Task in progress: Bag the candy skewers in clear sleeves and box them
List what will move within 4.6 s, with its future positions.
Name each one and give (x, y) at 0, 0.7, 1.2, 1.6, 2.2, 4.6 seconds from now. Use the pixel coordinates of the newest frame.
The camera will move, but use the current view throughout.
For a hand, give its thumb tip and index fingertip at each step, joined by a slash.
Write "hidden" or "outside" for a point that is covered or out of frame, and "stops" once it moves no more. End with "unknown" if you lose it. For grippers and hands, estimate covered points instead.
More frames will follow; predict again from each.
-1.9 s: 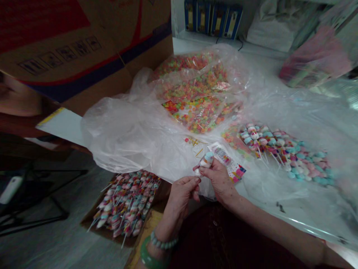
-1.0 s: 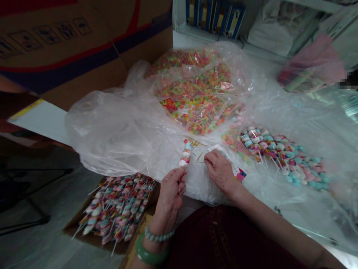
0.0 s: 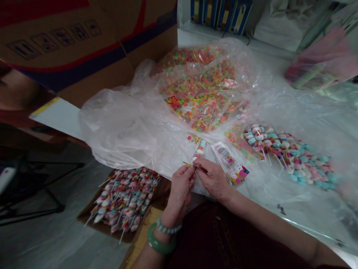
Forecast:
sleeved marshmallow skewer: (198, 153) (204, 205) (190, 142) (205, 185) (252, 155) (181, 190)
left hand: (198, 165)/(194, 173) (182, 208)/(182, 209) (187, 167)/(189, 166) (213, 166)/(210, 171) (255, 160)/(257, 154) (195, 200)/(197, 197)
right hand: (200, 169)/(194, 165) (187, 210)/(187, 214) (189, 161)/(192, 166) (213, 176)/(219, 179) (260, 168)/(257, 171) (208, 195)/(215, 199)

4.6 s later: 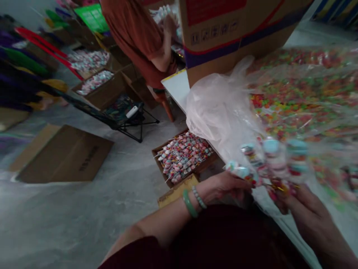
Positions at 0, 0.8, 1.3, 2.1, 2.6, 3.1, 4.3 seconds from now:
bunch of sleeved candy skewers: (277, 163) (180, 163) (174, 152) hidden hidden hidden hidden
left hand: (253, 187)/(252, 186) (177, 166)/(178, 167) (179, 161)/(173, 151) (182, 171)/(180, 161) (171, 162)/(173, 157) (167, 160)/(167, 157) (174, 149)/(174, 145)
right hand: (275, 190)/(278, 199) (187, 170)/(188, 175) (178, 150)/(174, 147) (196, 171)/(193, 171) (201, 175)/(198, 176) (204, 177)/(201, 179) (205, 179)/(202, 180)

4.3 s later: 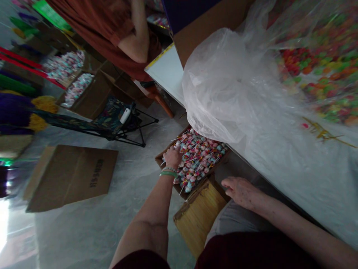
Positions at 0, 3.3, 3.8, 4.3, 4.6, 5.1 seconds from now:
bunch of sleeved candy skewers: hidden outside hidden (243, 223) (193, 191) (183, 160)

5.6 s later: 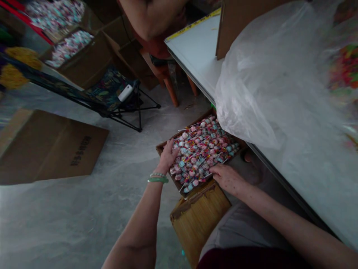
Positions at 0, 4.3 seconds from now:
left hand: (177, 149)/(173, 140) (185, 185)/(184, 184)

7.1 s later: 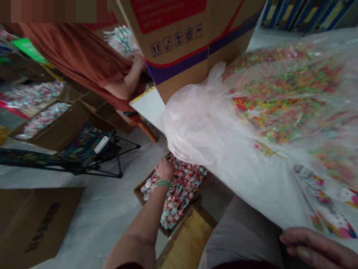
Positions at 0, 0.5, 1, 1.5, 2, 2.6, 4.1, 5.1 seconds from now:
stack of clear printed sleeves: (320, 198) (320, 198) (320, 198) (319, 188) (306, 182) (306, 188) (305, 167) (308, 156)

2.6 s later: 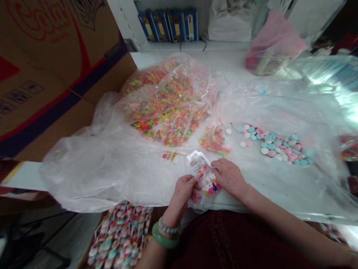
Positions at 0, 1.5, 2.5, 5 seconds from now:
stack of clear printed sleeves: (204, 172) (203, 155) (190, 154) (199, 158)
left hand: (200, 176)/(199, 183) (194, 181)/(195, 184) (185, 186)/(188, 184) unknown
right hand: (215, 168)/(213, 170) (208, 157)/(206, 156) (191, 172)/(186, 173) unknown

